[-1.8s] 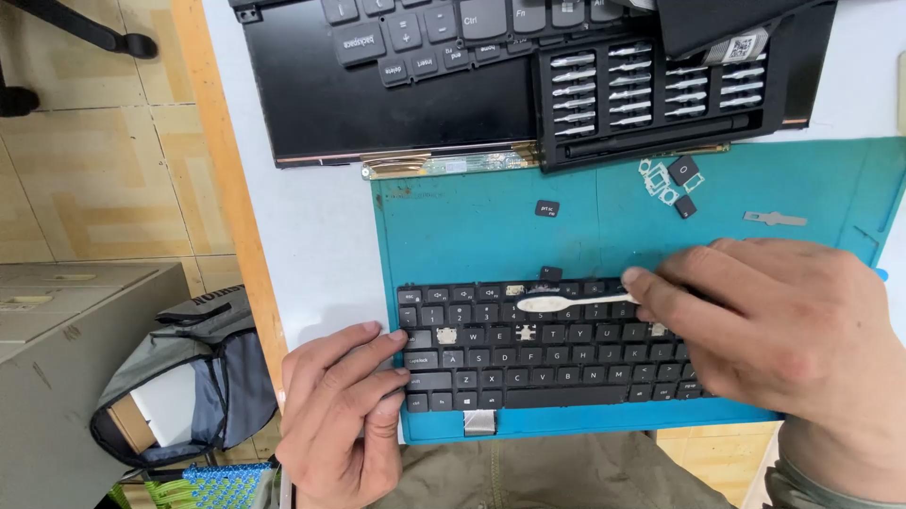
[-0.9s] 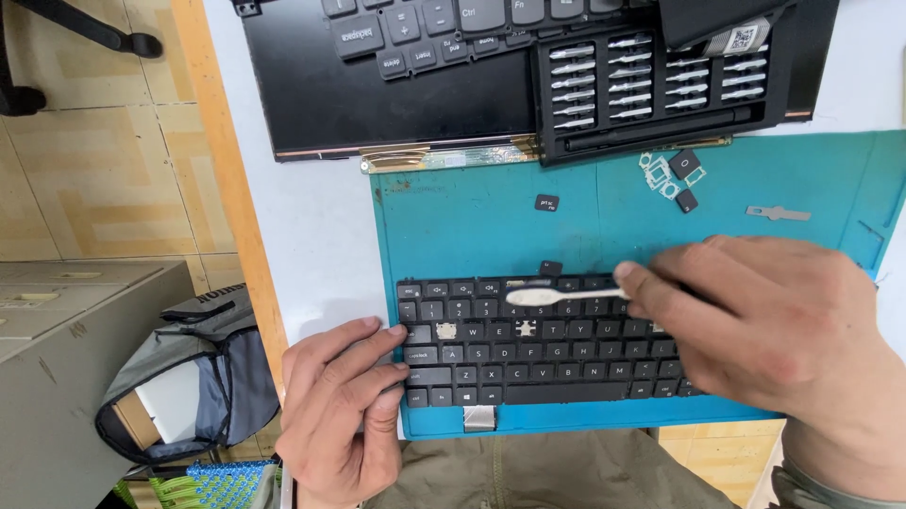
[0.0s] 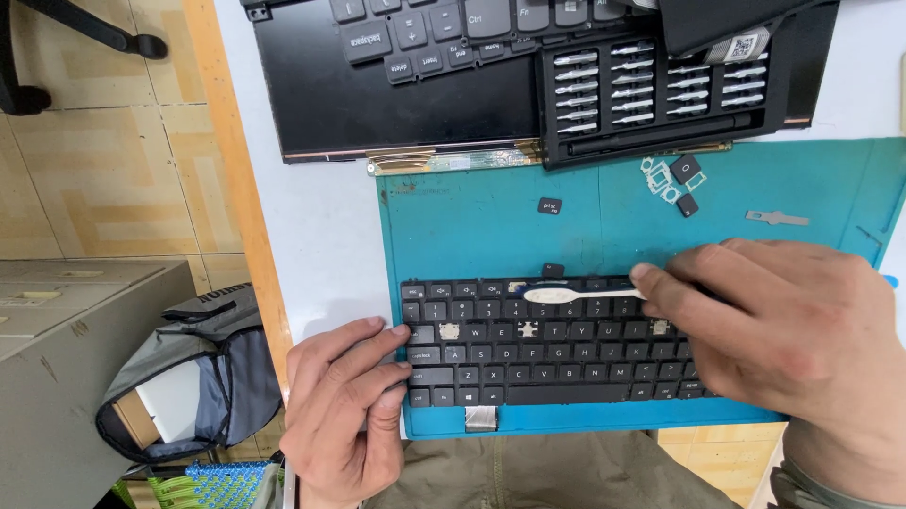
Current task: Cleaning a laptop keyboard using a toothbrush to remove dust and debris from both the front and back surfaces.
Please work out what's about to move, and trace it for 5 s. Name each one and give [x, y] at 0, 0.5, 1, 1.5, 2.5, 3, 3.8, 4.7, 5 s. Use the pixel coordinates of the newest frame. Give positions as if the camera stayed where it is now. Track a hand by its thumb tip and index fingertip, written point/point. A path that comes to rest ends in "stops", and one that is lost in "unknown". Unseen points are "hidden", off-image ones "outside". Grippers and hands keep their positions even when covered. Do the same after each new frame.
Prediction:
blue and white toothbrush: [637, 293] [624, 298] [618, 293] [618, 290] [629, 286] [633, 296] [653, 276] [617, 286] [626, 270]
right hand: [714, 276]/[650, 278] [701, 277]/[641, 283] [698, 279]/[637, 282] [700, 274]/[634, 276] [715, 283]/[649, 276] [704, 280]/[651, 281] [745, 267]/[674, 268] [700, 276]/[633, 273] [665, 254]/[638, 259]

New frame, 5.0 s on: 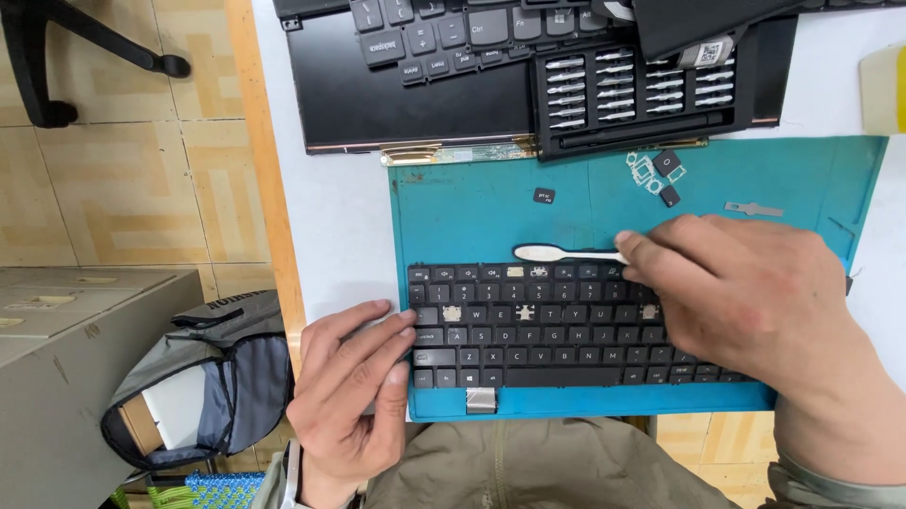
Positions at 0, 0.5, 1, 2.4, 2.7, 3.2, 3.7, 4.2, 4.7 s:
blue and white toothbrush: [620, 257] [655, 209] [680, 204] stops
black function keycap: hidden [431, 371] [488, 369] [513, 275] stops
left hand: [400, 367]/[414, 336] [419, 378]/[454, 359] [482, 367]/[508, 366] [465, 336]/[510, 282] [465, 336]/[509, 284] [465, 335]/[510, 280] [459, 334]/[509, 278] [453, 333]/[511, 274] [481, 341]/[505, 286]
right hand: [655, 241]/[630, 246] [664, 185]/[677, 193] [506, 384]/[504, 368] [526, 276]/[530, 271] [524, 277]/[539, 278] [528, 279]/[542, 283] [528, 275]/[538, 275] [540, 260]/[551, 279] [532, 265]/[536, 274]

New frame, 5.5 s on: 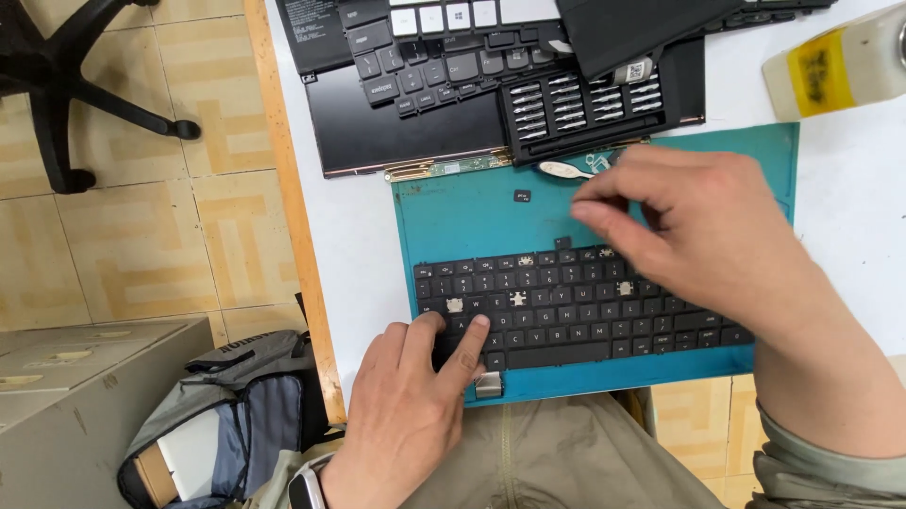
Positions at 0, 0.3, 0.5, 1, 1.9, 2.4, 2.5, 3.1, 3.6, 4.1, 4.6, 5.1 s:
blue and white toothbrush: [580, 173] [580, 173] [580, 173] [580, 173] [633, 195] [774, 132] [793, 125] [792, 128] [770, 129] [684, 213] [764, 248] [830, 244]
small black keycap with white symbols: [521, 195] [521, 195] [521, 195] [521, 196] [560, 191] [583, 188] stops
small black keycap: [562, 243] [566, 244] [555, 244] hidden hidden [667, 182] stops
left hand: [472, 364]/[481, 315] [470, 343]/[489, 303] [446, 299]/[461, 253] [515, 205]/[506, 189] [516, 208]/[531, 209] [505, 102]/[505, 79] [394, 17]/outside outside [354, 134]/[328, 93] [374, 202]/[382, 174] [438, 285]/[430, 255] [430, 314]/[423, 274]
right hand: [580, 211]/[583, 205] [582, 245]/[566, 238] [577, 242]/[553, 240] [575, 230]/[580, 230] [631, 205]/[639, 181] [763, 154]/[777, 141] [777, 146]/[795, 133] [778, 148]/[796, 135] [760, 148]/[776, 131] [694, 229]/[695, 210] [766, 245]/[774, 232] [823, 243]/[838, 235]

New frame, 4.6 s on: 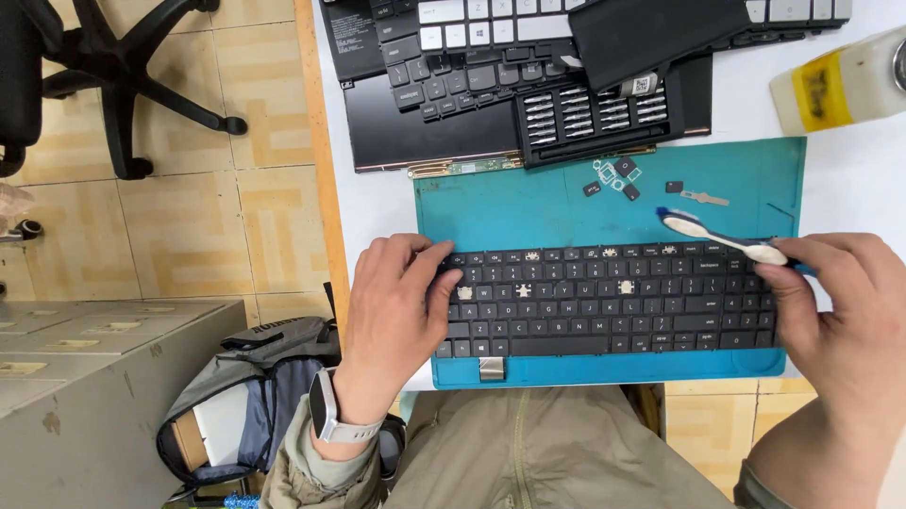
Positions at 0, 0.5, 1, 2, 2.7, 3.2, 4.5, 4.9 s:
blue and white toothbrush: [766, 254] [840, 257] [852, 243] [872, 302] outside [709, 357] [767, 391] [803, 412]
black laptop keyboard with missing keys: [609, 300] [607, 301] [602, 299] [599, 304] [601, 307] [600, 302] [597, 301] [582, 299]
left hand: [453, 271]/[447, 244] [444, 296]/[440, 259] [445, 320]/[420, 294] [445, 316]/[433, 293] [440, 318]/[435, 295] [452, 328]/[441, 302] [455, 324]/[446, 299] [451, 320]/[440, 299]
right hand: [773, 253]/[781, 241] [837, 256]/[853, 248] [854, 251]/[867, 238] [875, 306]/[878, 302] outside [721, 381]/[722, 358] [762, 410]/[772, 405] [800, 430]/[806, 427]

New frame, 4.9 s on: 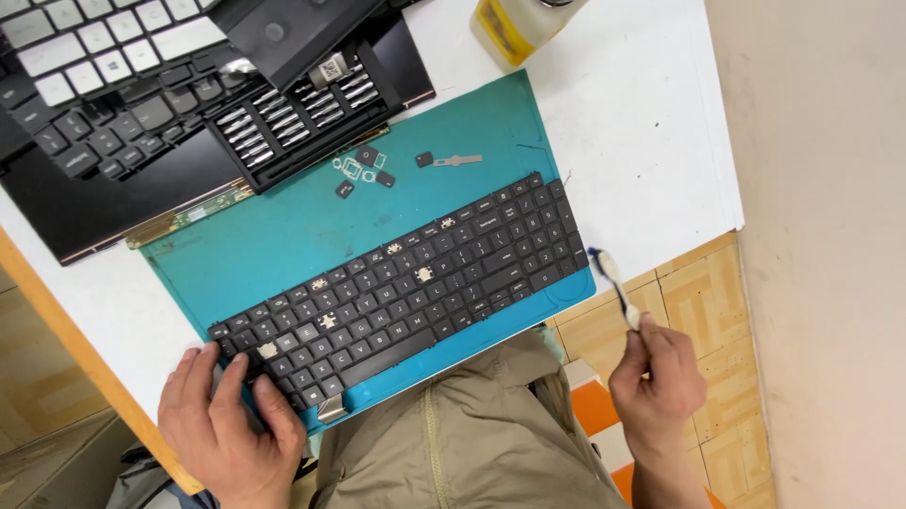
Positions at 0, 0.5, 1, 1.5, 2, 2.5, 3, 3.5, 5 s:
blue and white toothbrush: [631, 315] [642, 290] [633, 268] [665, 274] [670, 274] [652, 266] [588, 262] [582, 254] [567, 271]
black laptop keyboard with missing keys: [403, 294] [397, 294] [398, 297] [408, 302] [407, 305] [402, 306] [413, 298] [407, 293] [421, 280]
left hand: [260, 378]/[240, 361] [258, 374]/[234, 358] [262, 380]/[238, 360] [274, 380]/[254, 360] [271, 382]/[254, 360] [266, 379]/[249, 359] [329, 398]/[240, 368] [407, 383]/[360, 305] [334, 419]/[345, 445]
right hand: [637, 331]/[641, 326] [665, 297]/[654, 292] [714, 276]/[650, 264] [732, 257]/[683, 271] [730, 254]/[683, 267] [712, 248]/[669, 259] [563, 294]/[579, 250] [550, 304]/[573, 243] [563, 266]/[555, 253]

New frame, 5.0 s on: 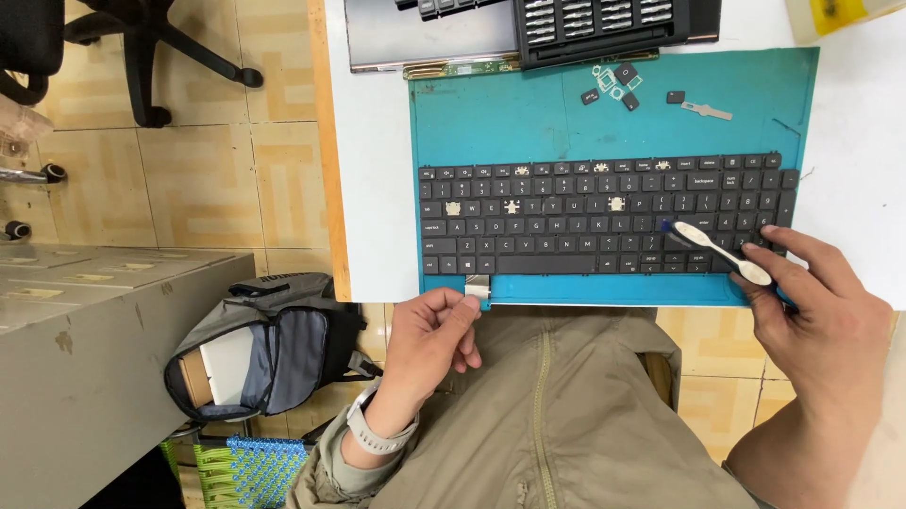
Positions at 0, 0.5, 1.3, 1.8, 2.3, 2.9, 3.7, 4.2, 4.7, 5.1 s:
blue and white toothbrush: [753, 271] [504, 327] outside outside outside [848, 306] [878, 289] outside outside outside
black laptop keyboard with missing keys: [606, 215] [605, 227] [811, 142] outside [658, 212] [616, 232] [581, 227] stops
solvent bottle with blue lid: [849, 14] [849, 14] [849, 14] [849, 14] [849, 14] [849, 14] [849, 14] outside outside outside
left hand: [475, 299]/[474, 325] [474, 308]/[477, 332] [610, 269]/[601, 205] [632, 244]/[621, 197] [445, 239]/[435, 226] [435, 251]/[427, 245] [428, 236]/[415, 228] [429, 226]/[421, 218] stops
right hand: [749, 266]/[750, 248] [508, 286]/[500, 268] outside outside [789, 265]/[812, 294] [757, 290]/[765, 265] [793, 277]/[828, 253] outside outside outside

